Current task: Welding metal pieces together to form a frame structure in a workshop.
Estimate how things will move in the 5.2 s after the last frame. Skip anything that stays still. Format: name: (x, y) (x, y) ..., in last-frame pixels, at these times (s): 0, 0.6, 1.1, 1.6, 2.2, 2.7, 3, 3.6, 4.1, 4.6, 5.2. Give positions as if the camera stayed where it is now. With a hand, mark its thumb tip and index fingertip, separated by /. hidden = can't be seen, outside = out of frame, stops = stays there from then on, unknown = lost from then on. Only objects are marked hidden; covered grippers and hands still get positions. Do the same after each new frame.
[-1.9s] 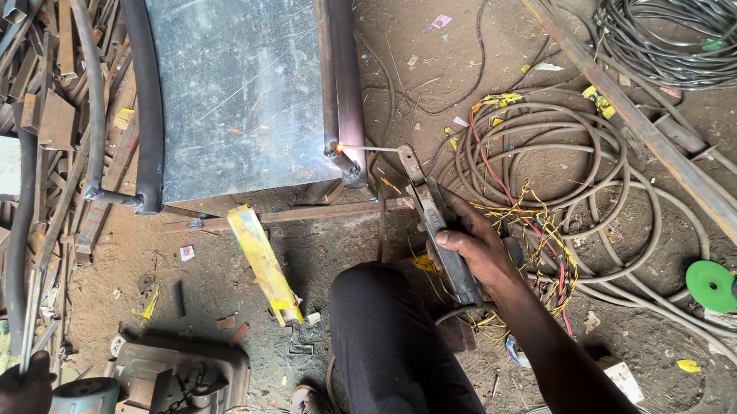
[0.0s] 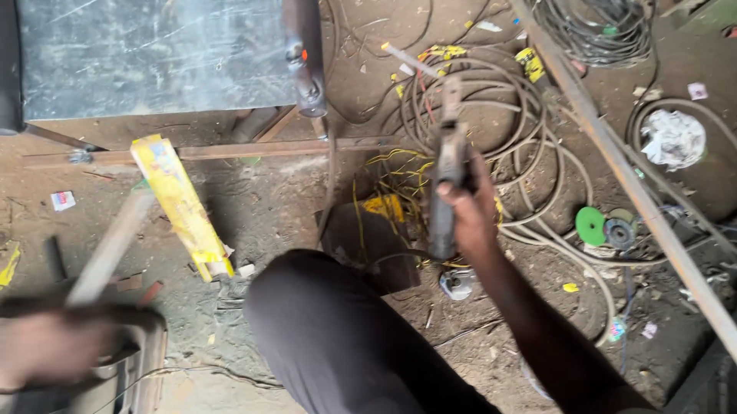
welding electrode holder with rod: (448, 167) (571, 226) (560, 139) (548, 49) (399, 157) (382, 162) (385, 158) (382, 161) (387, 160) (397, 151) (388, 160)
bundle of welding rods: (109, 251) (363, 233) (353, 220) (356, 233) (326, 243) (347, 234) (315, 244) (325, 239) stops
left hand: (124, 277)/(120, 280) (349, 261)/(336, 243) (339, 249)/(332, 226) (359, 254)/(351, 233) (337, 260)/(316, 254) (312, 211)/(325, 183) (268, 237)/(286, 222) (269, 241)/(291, 227) (262, 262)/(286, 250) (271, 264)/(296, 255) (295, 253)/(318, 248)
right hand: (442, 189)/(456, 138) (578, 210)/(591, 164) unknown

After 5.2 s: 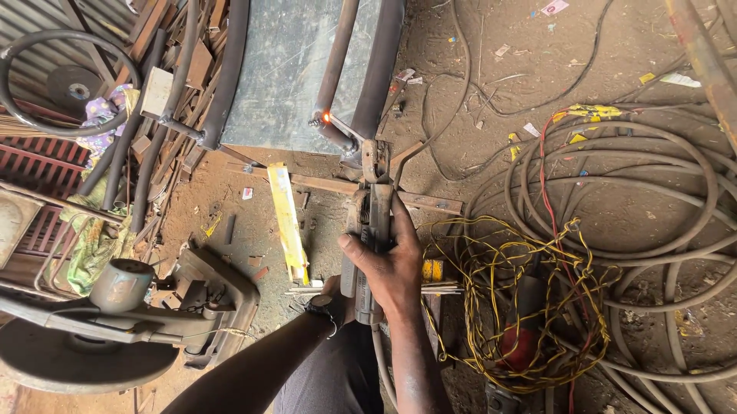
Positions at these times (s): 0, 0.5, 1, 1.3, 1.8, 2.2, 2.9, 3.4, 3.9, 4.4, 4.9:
welding electrode holder with rod: (370, 228) (372, 228) (381, 232) (380, 232) (380, 232) (386, 231) (377, 232) (369, 226) (402, 235) (375, 231) (371, 232)
left hand: (337, 287)/(361, 291) (361, 284)/(383, 291) (381, 294)/(384, 287) (386, 314)/(380, 290) (380, 301)/(378, 294) (384, 303)/(377, 299) (388, 316)/(379, 299) (376, 274)/(386, 275) (382, 315)/(380, 296) (383, 309)/(378, 288) (382, 303)/(380, 282)
right hand: (343, 237)/(375, 193) (343, 237)/(378, 192) (356, 239)/(391, 196) (353, 240)/(389, 195) (357, 241)/(384, 194) (362, 241)/(392, 195) (354, 243)/(383, 196) (335, 252)/(383, 196) (397, 235)/(404, 211) (347, 243)/(381, 196) (343, 244)/(377, 196)

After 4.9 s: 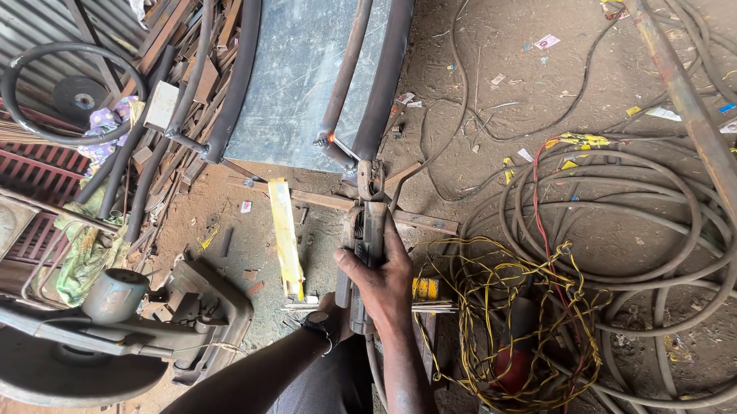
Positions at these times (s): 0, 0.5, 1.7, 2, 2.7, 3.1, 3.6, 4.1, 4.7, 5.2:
left hand: (374, 316)/(372, 295) (376, 310)/(370, 297) (375, 318)/(374, 299) (376, 305)/(375, 299) (376, 323)/(370, 303) (375, 321)/(370, 303) (369, 314)/(365, 305) (374, 317)/(370, 305) (374, 300)/(374, 299) (375, 318)/(368, 306)

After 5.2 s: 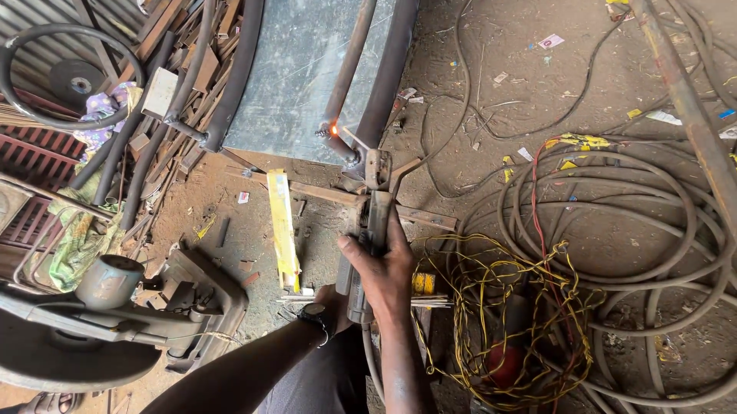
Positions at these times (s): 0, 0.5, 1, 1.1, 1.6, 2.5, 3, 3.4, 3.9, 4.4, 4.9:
welding electrode holder with rod: (370, 231) (381, 235) (404, 266) (405, 272) (441, 243) (427, 250) (421, 243) stops
left hand: (371, 312)/(364, 299) (367, 303)/(369, 312) (370, 324)/(371, 298) (373, 323)/(370, 299) (377, 326)/(373, 301) (382, 301)/(372, 297) (384, 307)/(374, 292) (384, 306)/(374, 295) (380, 305)/(377, 299) (383, 309)/(373, 296) (380, 314)/(370, 307)
right hand: (343, 240)/(371, 199) (362, 235)/(386, 201) (422, 248)/(406, 243) (424, 251)/(407, 249) (403, 289)/(496, 228) (460, 283)/(413, 237) (450, 274)/(408, 231) (445, 271)/(402, 230) stops

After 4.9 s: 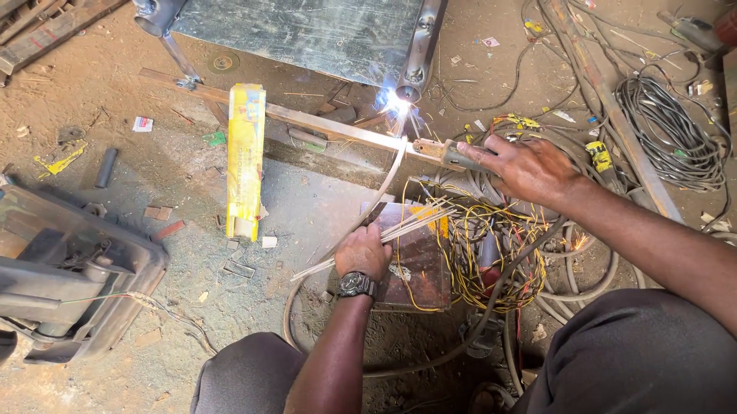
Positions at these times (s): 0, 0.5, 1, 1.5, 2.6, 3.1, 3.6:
welding electrode holder with rod: (471, 159) (470, 165) (470, 159) (472, 157) (473, 155) (474, 154) (460, 176)
right hand: (496, 184)/(459, 147) (498, 182)/(454, 152) (496, 182)/(458, 148) (500, 179)/(460, 145) (506, 189)/(461, 142) (506, 188)/(463, 144) (495, 201)/(452, 160)

